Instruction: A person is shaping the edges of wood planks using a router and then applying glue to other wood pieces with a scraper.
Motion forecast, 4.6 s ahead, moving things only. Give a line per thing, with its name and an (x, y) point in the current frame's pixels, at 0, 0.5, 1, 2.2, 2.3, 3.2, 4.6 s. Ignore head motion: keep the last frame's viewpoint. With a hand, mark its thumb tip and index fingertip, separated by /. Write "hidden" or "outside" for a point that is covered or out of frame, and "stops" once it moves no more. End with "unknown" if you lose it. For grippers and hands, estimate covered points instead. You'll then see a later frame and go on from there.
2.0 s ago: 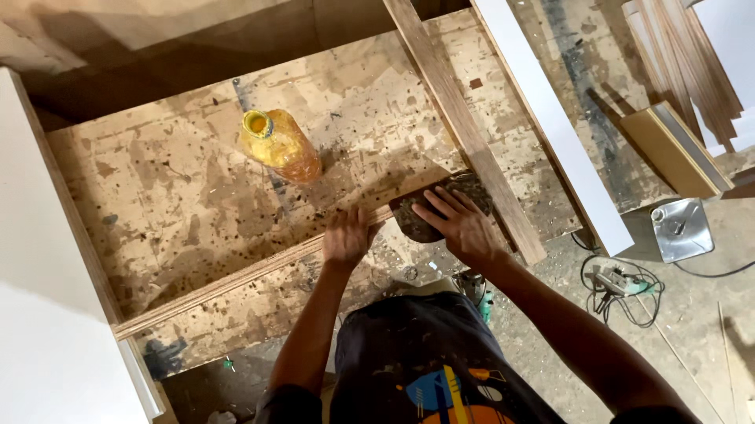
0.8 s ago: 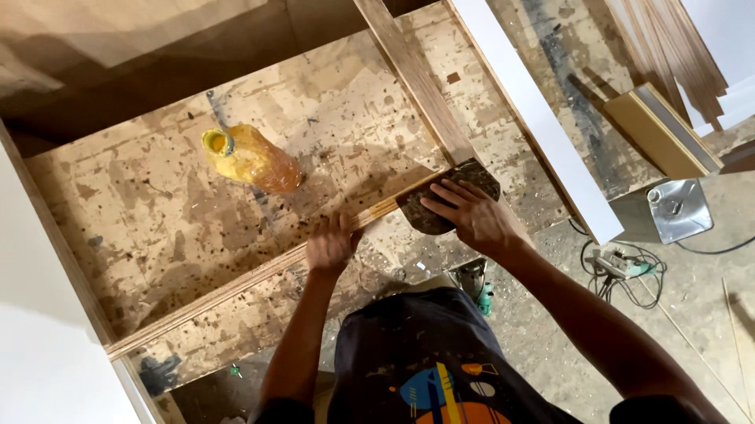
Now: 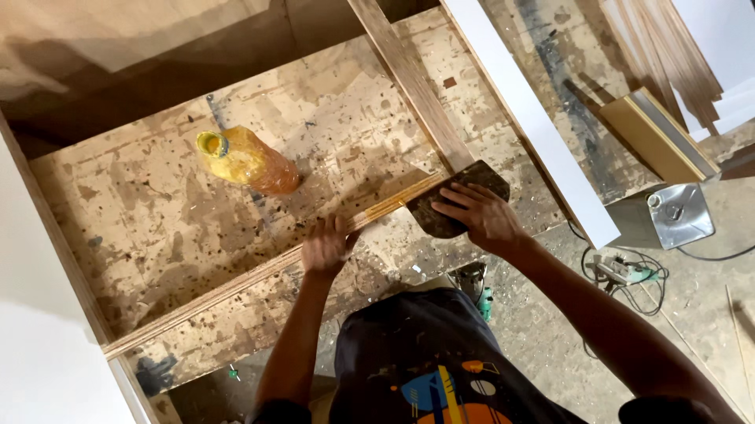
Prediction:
dark glue scraper: (458, 199) (408, 223) (402, 212) (350, 251) (346, 249) (345, 244) (291, 278)
left hand: (361, 230)/(339, 227) (360, 230)/(342, 220) (357, 230)/(340, 222) (308, 257)/(288, 243) (307, 256)/(291, 247) (304, 262)/(289, 253) (258, 280)/(242, 270)
right hand: (467, 213)/(433, 207) (413, 238)/(382, 229) (411, 230)/(378, 221) (369, 267)/(323, 249) (362, 262)/(319, 251) (360, 260)/(319, 249) (304, 289)/(260, 286)

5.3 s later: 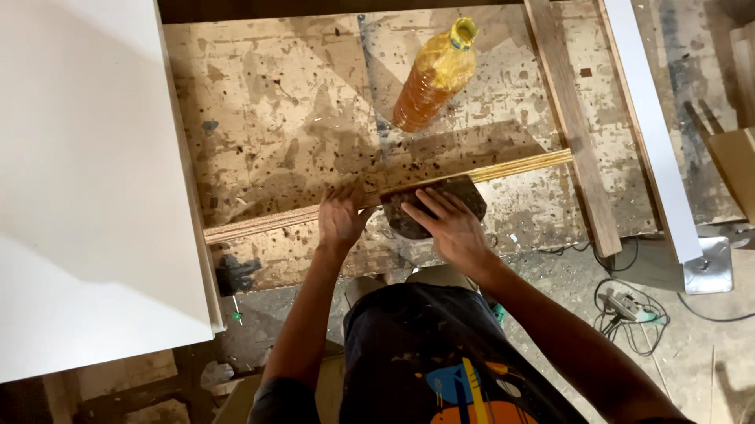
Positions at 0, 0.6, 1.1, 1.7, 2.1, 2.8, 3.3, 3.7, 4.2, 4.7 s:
dark glue scraper: (433, 206) (433, 201) (426, 225) (424, 226) (376, 226) (378, 217) (345, 246) (334, 233) (332, 230) (333, 238)
left hand: (375, 210)/(364, 197) (376, 207)/(363, 194) (375, 207)/(365, 191) (321, 230)/(297, 204) (312, 226)/(292, 214) (315, 226)/(291, 214) (310, 229)/(288, 202) (274, 237)/(261, 215) stops
right hand: (439, 219)/(403, 205) (442, 217)/(403, 198) (458, 245)/(427, 225) (412, 252)/(420, 236) (379, 243)/(345, 225) (382, 235)/(347, 216) (371, 258)/(328, 234) (341, 248)/(297, 230) (340, 250)/(293, 232) (337, 257)/(296, 239)

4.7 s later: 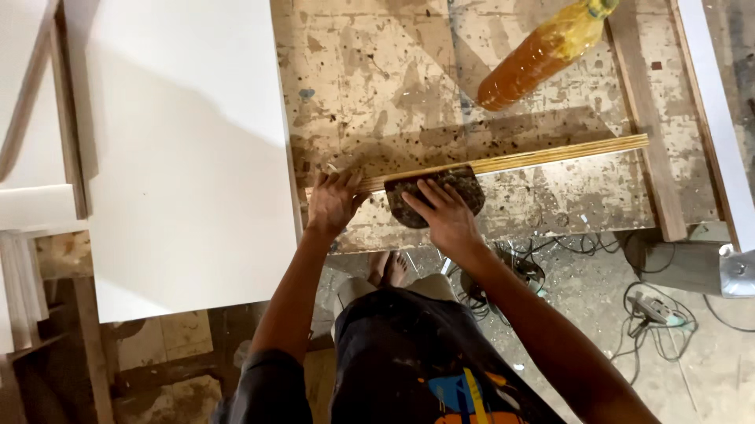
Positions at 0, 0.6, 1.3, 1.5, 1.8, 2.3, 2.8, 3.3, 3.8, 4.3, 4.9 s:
dark glue scraper: (434, 194) (431, 222) (389, 198) (390, 198) (392, 190) (380, 211) (347, 204) (351, 199) (369, 205) (337, 207) (331, 214)
plywood strip with white face: (478, 164) (479, 162) (458, 164) (459, 165) (461, 161) (453, 163) (451, 161) (450, 162) (454, 163) (448, 164) (444, 166)
plywood strip with white face: (479, 170) (480, 168) (459, 170) (460, 171) (462, 167) (454, 170) (452, 167) (451, 168) (455, 170) (449, 171) (445, 172)
left hand: (369, 194)/(362, 175) (349, 206)/(340, 166) (318, 202)/(314, 188) (317, 203)/(314, 190) (315, 202)/(312, 189) (315, 203)/(314, 187) (308, 191)/(306, 184) (317, 201)/(309, 181) (316, 205)/(308, 185) (310, 201)/(308, 188) (298, 196)/(303, 190)
right hand: (434, 214)/(401, 194) (449, 235)/(451, 214) (392, 216)/(357, 195) (394, 219)/(358, 195) (393, 208)/(359, 187) (386, 230)/(350, 203) (351, 224)/(314, 199) (359, 218)/(318, 195) (373, 233)/(337, 200) (344, 230)/(304, 202) (333, 232)/(296, 203)

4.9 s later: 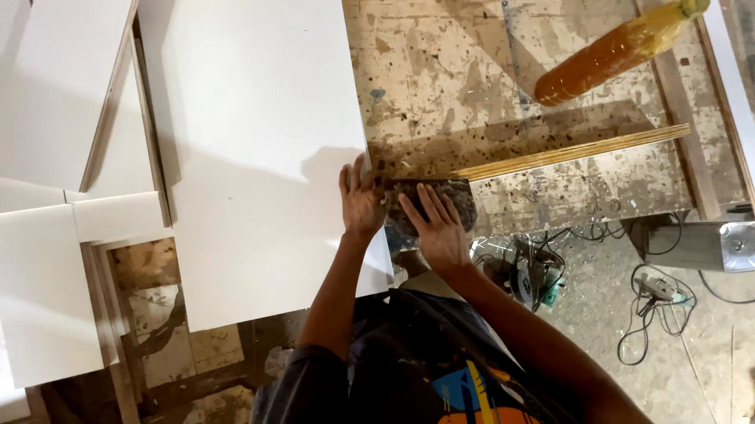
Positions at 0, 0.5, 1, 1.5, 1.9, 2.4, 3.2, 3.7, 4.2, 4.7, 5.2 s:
dark glue scraper: (429, 207) (445, 211) (452, 194) (444, 198) (438, 191) (437, 197) (474, 188) (468, 186) (464, 222) (646, 185) (623, 157)
plywood strip with white face: (537, 157) (541, 155) (534, 155) (536, 153) (534, 156) (535, 155) (542, 152) (545, 152) (548, 152) (582, 139) (550, 153)
plywood strip with white face: (538, 163) (542, 161) (535, 161) (538, 159) (535, 162) (536, 161) (543, 158) (545, 158) (548, 159) (582, 145) (550, 159)
left hand: (383, 192)/(385, 186) (395, 200)/(386, 188) (396, 198)/(385, 188) (392, 192)/(386, 188) (395, 196)/(384, 194) (393, 197)/(387, 190) (394, 197)/(387, 185) (396, 200)/(388, 186) (395, 200)/(389, 183) (514, 170)/(491, 142) (537, 167)/(535, 153)
right hand: (426, 225)/(398, 198) (441, 225)/(412, 197) (451, 209)/(418, 188) (445, 223)/(414, 204) (440, 213)/(409, 193) (438, 219)/(405, 198) (473, 209)/(444, 186) (464, 206)/(437, 187) (479, 229)/(452, 212) (636, 194)/(634, 173) (612, 177)/(596, 156)

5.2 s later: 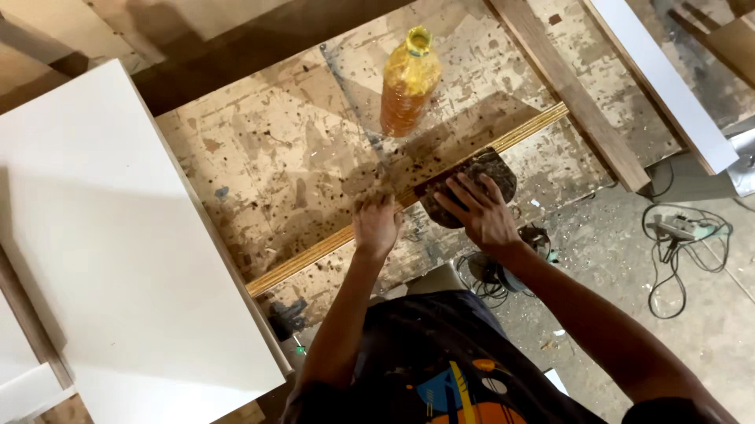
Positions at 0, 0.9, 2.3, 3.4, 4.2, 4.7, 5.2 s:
dark glue scraper: (466, 188) (468, 194) (594, 138) (611, 113) (449, 38) (432, 46) (432, 46)
left hand: (399, 214)/(392, 201) (399, 213)/(390, 203) (486, 163)/(479, 154) (484, 167)/(477, 156) (456, 178)/(430, 147) (269, 290)/(251, 297) (256, 304)/(258, 290)
right hand: (465, 211)/(435, 198) (465, 215)/(435, 204) (590, 151)/(560, 149) (608, 134)/(577, 126) (477, 77)/(422, 59) (454, 134)/(442, 32) (596, 95)/(579, 96)

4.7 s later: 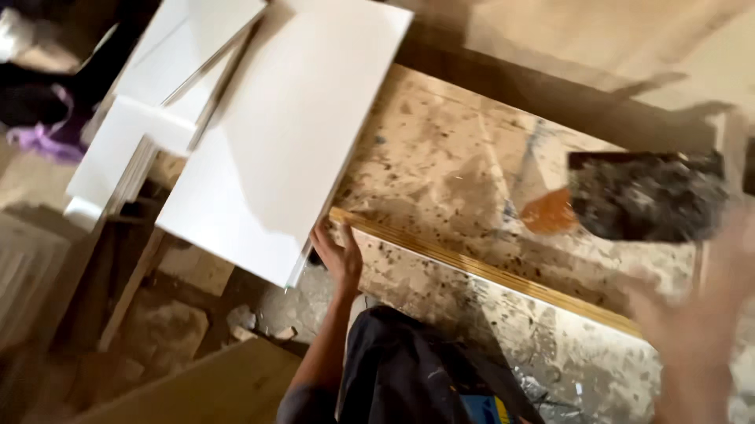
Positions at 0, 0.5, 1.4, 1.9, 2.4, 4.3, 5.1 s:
plywood strip with white face: (495, 273) (501, 275) (515, 273) (416, 222) (282, 158) stops
plywood strip with white face: (493, 280) (492, 282) (378, 232) (378, 232) (378, 232) (481, 255) (293, 226)
left hand: (347, 222)/(331, 214) (327, 222)/(333, 216) (254, 182)/(283, 165) (107, 223)/(140, 185) (76, 244)/(105, 231) (312, 211)/(319, 222) outside/(30, 173)
right hand: (592, 260)/(665, 190) (726, 368)/(707, 354) outside unknown

